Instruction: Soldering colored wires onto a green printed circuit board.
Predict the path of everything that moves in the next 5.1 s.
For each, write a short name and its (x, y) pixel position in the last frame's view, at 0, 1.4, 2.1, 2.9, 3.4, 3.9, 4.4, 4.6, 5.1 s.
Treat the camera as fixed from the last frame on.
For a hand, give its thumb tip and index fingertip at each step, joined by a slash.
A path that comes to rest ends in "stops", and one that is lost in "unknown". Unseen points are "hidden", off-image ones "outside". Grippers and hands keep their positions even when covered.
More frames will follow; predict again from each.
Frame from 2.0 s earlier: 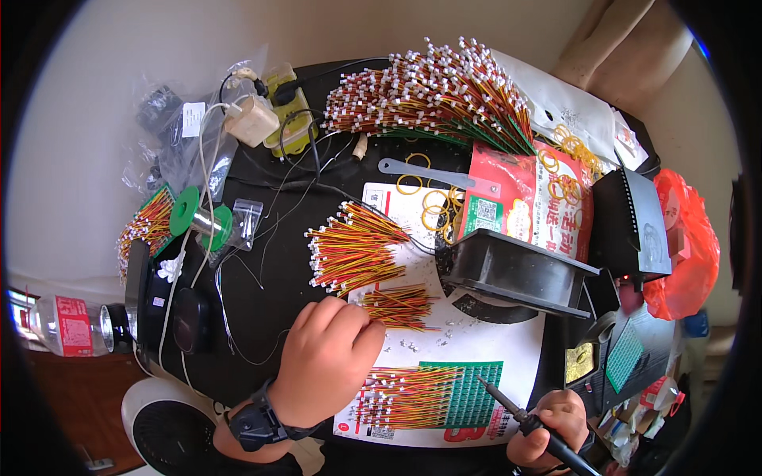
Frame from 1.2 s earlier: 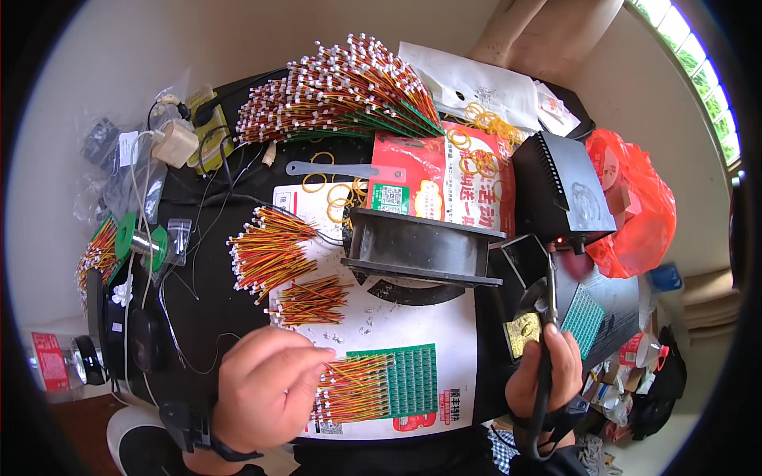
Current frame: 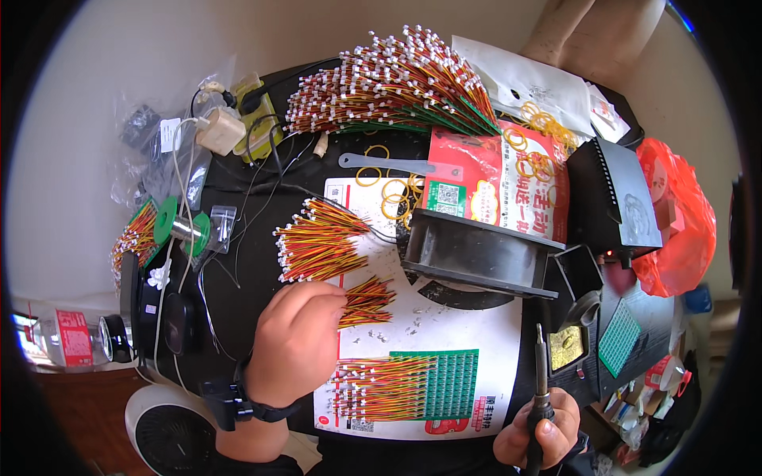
black-handled soldering iron: (542, 407) (541, 407) (540, 406) (543, 412) (535, 408) (520, 417) (495, 407) stops
red-yellow wire with white connector: (342, 282) (358, 280) stops
red-yellow wire with white connector: hidden hidden hidden (404, 394) (383, 373) (426, 402) (421, 373) (426, 374) (428, 374)
left hand: (336, 314)/(338, 307) (356, 331)/(367, 295) (349, 300)/(369, 285) (379, 379)/(395, 375) (389, 383)/(406, 370) (410, 396)/(422, 387) (414, 392)/(427, 378) stops
right hand: (515, 432)/(541, 424) (517, 429)/(545, 420) (519, 425)/(545, 420) (528, 442)/(562, 404) (527, 448)/(561, 396) (523, 422)/(543, 400) (494, 420)/(515, 397) (492, 418)/(513, 397) (485, 416)/(509, 395)

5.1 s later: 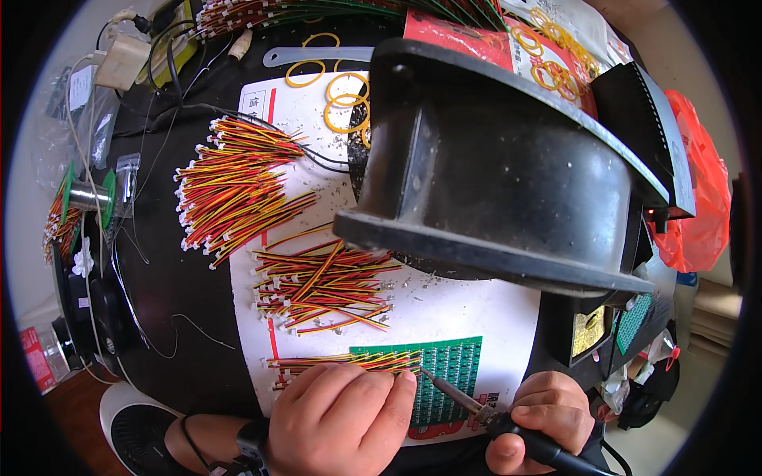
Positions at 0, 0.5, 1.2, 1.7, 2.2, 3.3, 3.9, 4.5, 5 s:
black-handled soldering iron: (501, 426) (491, 417) (503, 422) (496, 422) (505, 421) (505, 423) (498, 420) (519, 435) (641, 371)
right hand: (490, 437)/(524, 409) (486, 435)/(520, 406) (502, 429)/(534, 401) (490, 434)/(520, 410) (500, 432)/(530, 407) (502, 432)/(528, 406) (493, 434)/(519, 411) (517, 445)/(539, 415) (598, 375)/(638, 370)

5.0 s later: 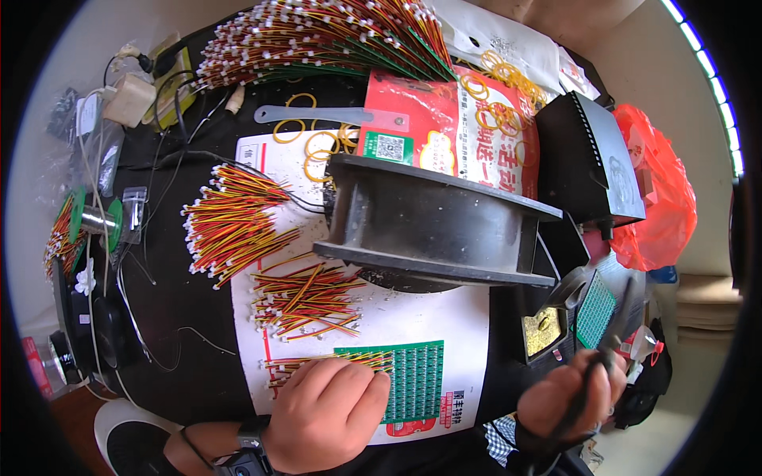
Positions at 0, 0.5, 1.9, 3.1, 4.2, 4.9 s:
black-handled soldering iron: (601, 363) (519, 423) (456, 412) (471, 415) (475, 419) (485, 418)
left hand: (364, 392)/(380, 379) (366, 392)/(377, 380) (375, 396)/(381, 382) (380, 399)/(384, 381) (378, 401)/(382, 383) (301, 356)/(310, 340)
right hand: (562, 371)/(596, 361) (536, 454)/(546, 401) (457, 426)/(477, 402) (465, 430)/(486, 401) (478, 435)/(495, 409) (495, 424)/(502, 401)

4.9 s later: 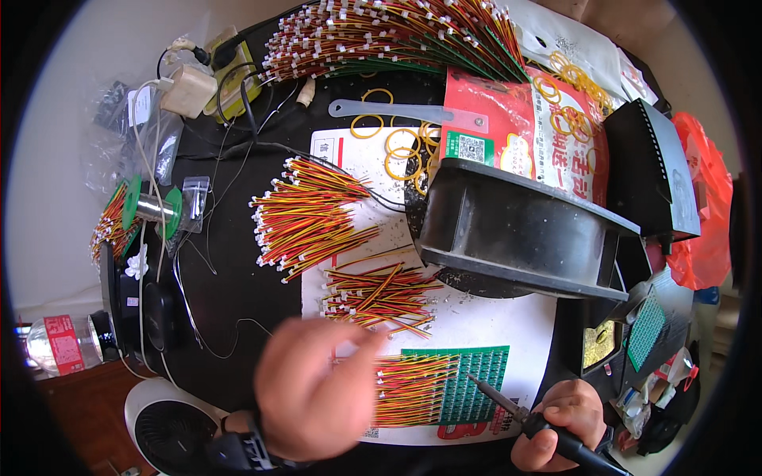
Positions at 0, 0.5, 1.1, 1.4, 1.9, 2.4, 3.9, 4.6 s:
black-handled soldering iron: (536, 425) (533, 421) (533, 428) (528, 423) (525, 420) (520, 420) hidden (526, 426)
red-yellow wire with white connector: (404, 325) (364, 345) (392, 436) (433, 436) (440, 385) (441, 385) (435, 378) (439, 379)
left hand: (364, 352)/(378, 337) (328, 345)/(331, 342) (397, 396)/(407, 393) (410, 406)/(428, 403) (426, 399)/(445, 388) (426, 403)/(445, 388) (424, 393)/(441, 380) (419, 395)/(441, 379)
right hand: (544, 432)/(554, 408) (535, 429)/(553, 404) (534, 437)/(556, 413) (525, 432)/(547, 411) stops

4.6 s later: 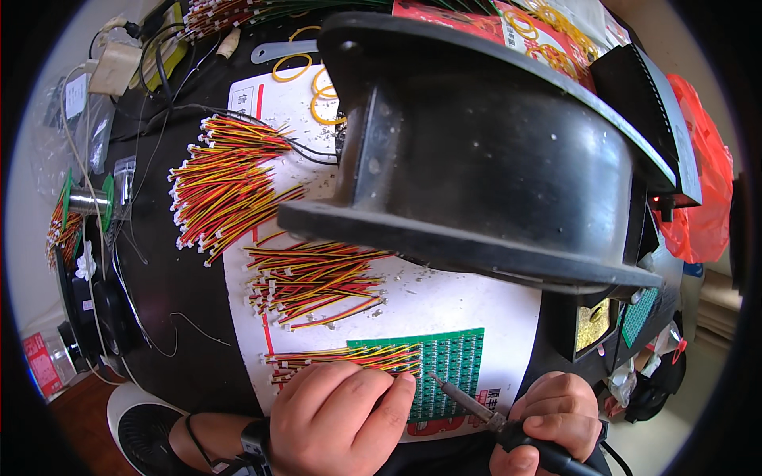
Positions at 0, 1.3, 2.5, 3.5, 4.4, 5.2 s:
black-handled soldering iron: (511, 434) (509, 433) (490, 430) (508, 435) (497, 429) (513, 436)
left hand: (380, 393)/(402, 377) (392, 400)/(403, 386) (396, 404)/(397, 386) (398, 412)/(417, 399) (389, 398)/(402, 383) (386, 392)/(405, 379)
right hand: (502, 449)/(526, 417) (521, 448)/(539, 421) (489, 446)/(517, 419) (515, 449)/(535, 423) (501, 441)/(526, 417) (528, 457)/(544, 420)

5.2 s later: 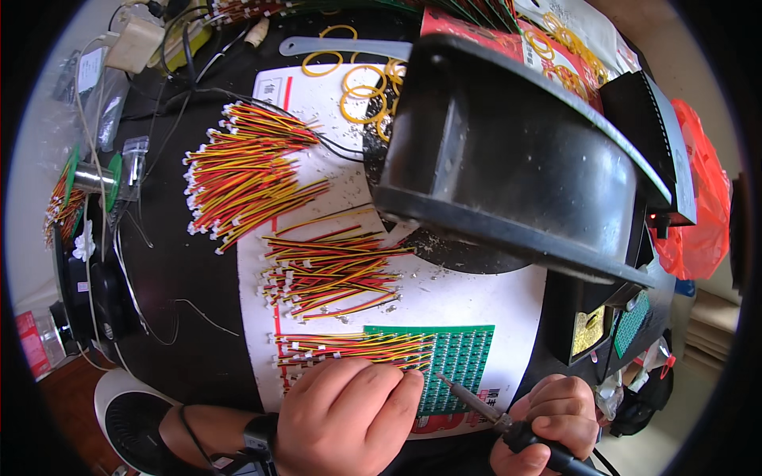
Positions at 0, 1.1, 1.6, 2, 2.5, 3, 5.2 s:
black-handled soldering iron: (518, 436) (544, 431) (542, 446) (516, 431) (513, 434) (505, 431) (500, 431)
red-yellow wire with white connector: hidden (344, 359) (321, 380) (369, 416) (429, 393) (414, 374) (411, 376)
left hand: (396, 389)/(418, 377) (344, 382)/(333, 369) (341, 384)/(357, 362) (358, 411)/(370, 401) (403, 405)/(426, 392) (401, 398)/(419, 381) (406, 403)/(412, 385)
right hand: (532, 455)/(548, 421) (519, 466)/(563, 415) (544, 463)/(563, 425) (510, 444)/(539, 416) (510, 448)/(538, 421) (502, 443)/(527, 422) (496, 445)/(523, 422)

